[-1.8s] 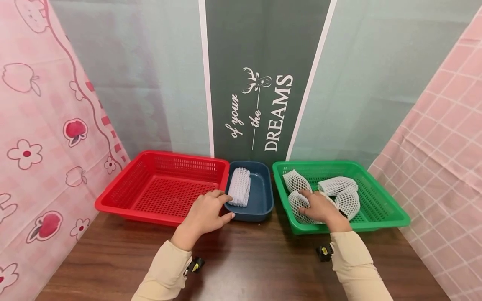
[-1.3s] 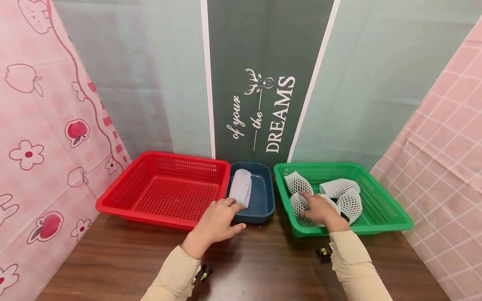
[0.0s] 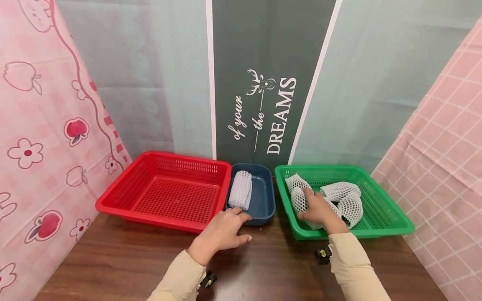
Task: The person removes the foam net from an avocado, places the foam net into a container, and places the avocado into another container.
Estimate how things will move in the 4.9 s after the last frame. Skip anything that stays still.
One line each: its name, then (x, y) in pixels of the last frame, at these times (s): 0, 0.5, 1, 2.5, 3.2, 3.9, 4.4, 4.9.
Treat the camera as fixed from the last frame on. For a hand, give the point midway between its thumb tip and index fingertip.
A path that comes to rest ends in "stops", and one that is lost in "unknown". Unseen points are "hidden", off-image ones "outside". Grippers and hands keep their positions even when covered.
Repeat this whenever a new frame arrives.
white foam net: (300, 201) (297, 197) (295, 194) (262, 211) (253, 224) (244, 233) (243, 232) (248, 233)
dark green avocado: (300, 201) (297, 197) (296, 195) (263, 212) (255, 225) (246, 234) stops
left hand: (255, 230) (251, 225) (243, 221) (238, 236) (242, 248) (229, 246) stops
right hand: (307, 202) (307, 197) (306, 196) (269, 214) (263, 227) (254, 238) (253, 237) (263, 236)

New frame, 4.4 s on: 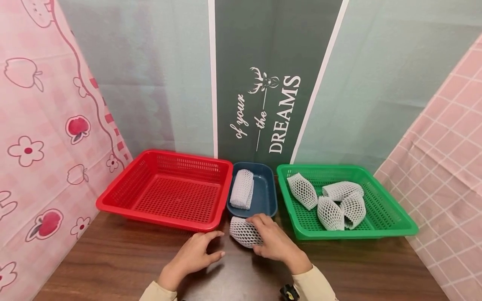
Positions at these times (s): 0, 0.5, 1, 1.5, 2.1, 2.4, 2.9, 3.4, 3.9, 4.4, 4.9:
white foam net: (246, 232) (250, 234) (251, 234) (251, 233) (252, 236) (252, 237) (251, 238) (251, 240) stops
dark green avocado: (247, 233) (250, 234) (251, 234) (251, 234) (251, 236) (250, 238) (249, 239) (246, 241) (242, 241) (238, 241) (237, 240)
left hand: (227, 246) (228, 248) (232, 240) (234, 234) (239, 239) (240, 248) (240, 245) (241, 245) (237, 245) (232, 245) (241, 241)
right hand: (255, 237) (265, 236) (269, 238) (272, 234) (272, 234) (271, 234) (270, 235) (274, 237) (278, 241) (279, 242) (270, 240)

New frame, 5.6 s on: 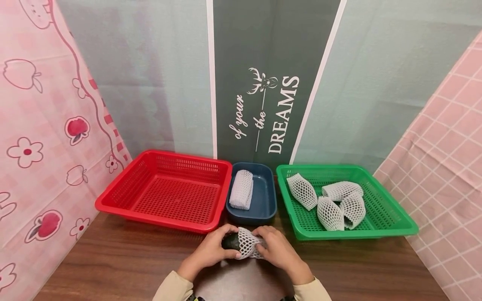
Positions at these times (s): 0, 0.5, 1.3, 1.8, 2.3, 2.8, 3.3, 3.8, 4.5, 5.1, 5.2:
white foam net: (250, 243) (251, 246) (260, 242) (264, 243) (262, 243) (262, 241) (261, 230) (265, 210) (266, 197) (260, 191) (260, 191)
dark green avocado: (237, 242) (236, 244) (230, 245) (223, 244) (224, 243) (224, 248) (220, 247) (215, 243) (208, 237) (202, 227) (202, 227)
left hand: (244, 246) (243, 247) (237, 248) (230, 248) (232, 246) (230, 251) (227, 251) (221, 246) (213, 237) (205, 228) (206, 229)
right hand: (260, 244) (261, 244) (274, 242) (280, 244) (278, 242) (275, 240) (272, 229) (279, 208) (281, 192) (278, 187) (277, 188)

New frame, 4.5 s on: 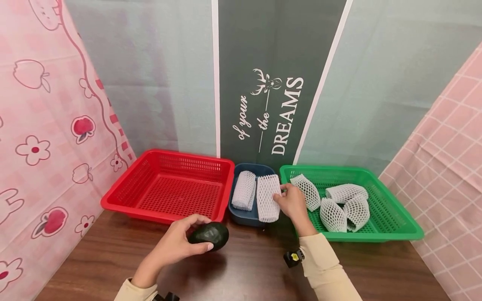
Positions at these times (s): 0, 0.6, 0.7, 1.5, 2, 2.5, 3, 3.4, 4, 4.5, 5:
dark green avocado: (209, 237) (203, 227) (204, 227) (196, 211) (192, 203) (185, 202) (168, 208) stops
left hand: (215, 237) (208, 228) (208, 229) (200, 212) (197, 204) (195, 202) (198, 206) (207, 210) (218, 215) (232, 221) (241, 226)
right hand: (283, 193) (281, 188) (280, 189) (257, 202) (243, 208) unknown

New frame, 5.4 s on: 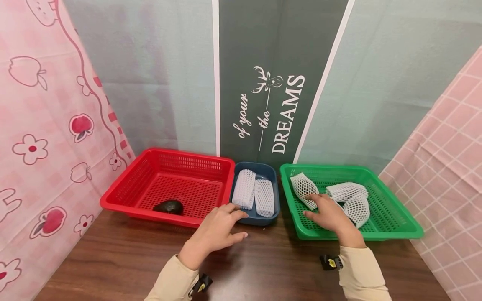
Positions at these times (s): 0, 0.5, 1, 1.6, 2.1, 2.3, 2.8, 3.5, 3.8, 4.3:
avocado in white foam net: (338, 209) (338, 209) (338, 209) (330, 213) (331, 213) (332, 213) (334, 207) (325, 197) (321, 197) (303, 203)
left hand: (252, 228) (259, 234) (263, 238) (262, 244) (260, 246) (261, 244) (262, 237) (260, 242) (256, 245) (248, 249)
right hand: (311, 207) (323, 211) (327, 211) (326, 215) (329, 215) (328, 211) (329, 204) (321, 203) (317, 204) (300, 211)

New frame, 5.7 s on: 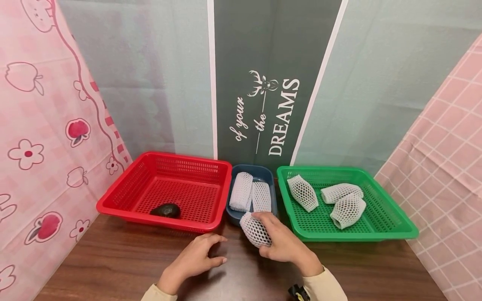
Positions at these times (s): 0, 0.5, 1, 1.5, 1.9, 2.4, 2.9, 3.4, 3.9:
avocado in white foam net: (256, 231) (247, 238) (244, 241) (247, 245) stops
right hand: (262, 234) (253, 244) (249, 250) (259, 248) (264, 249) (273, 244) stops

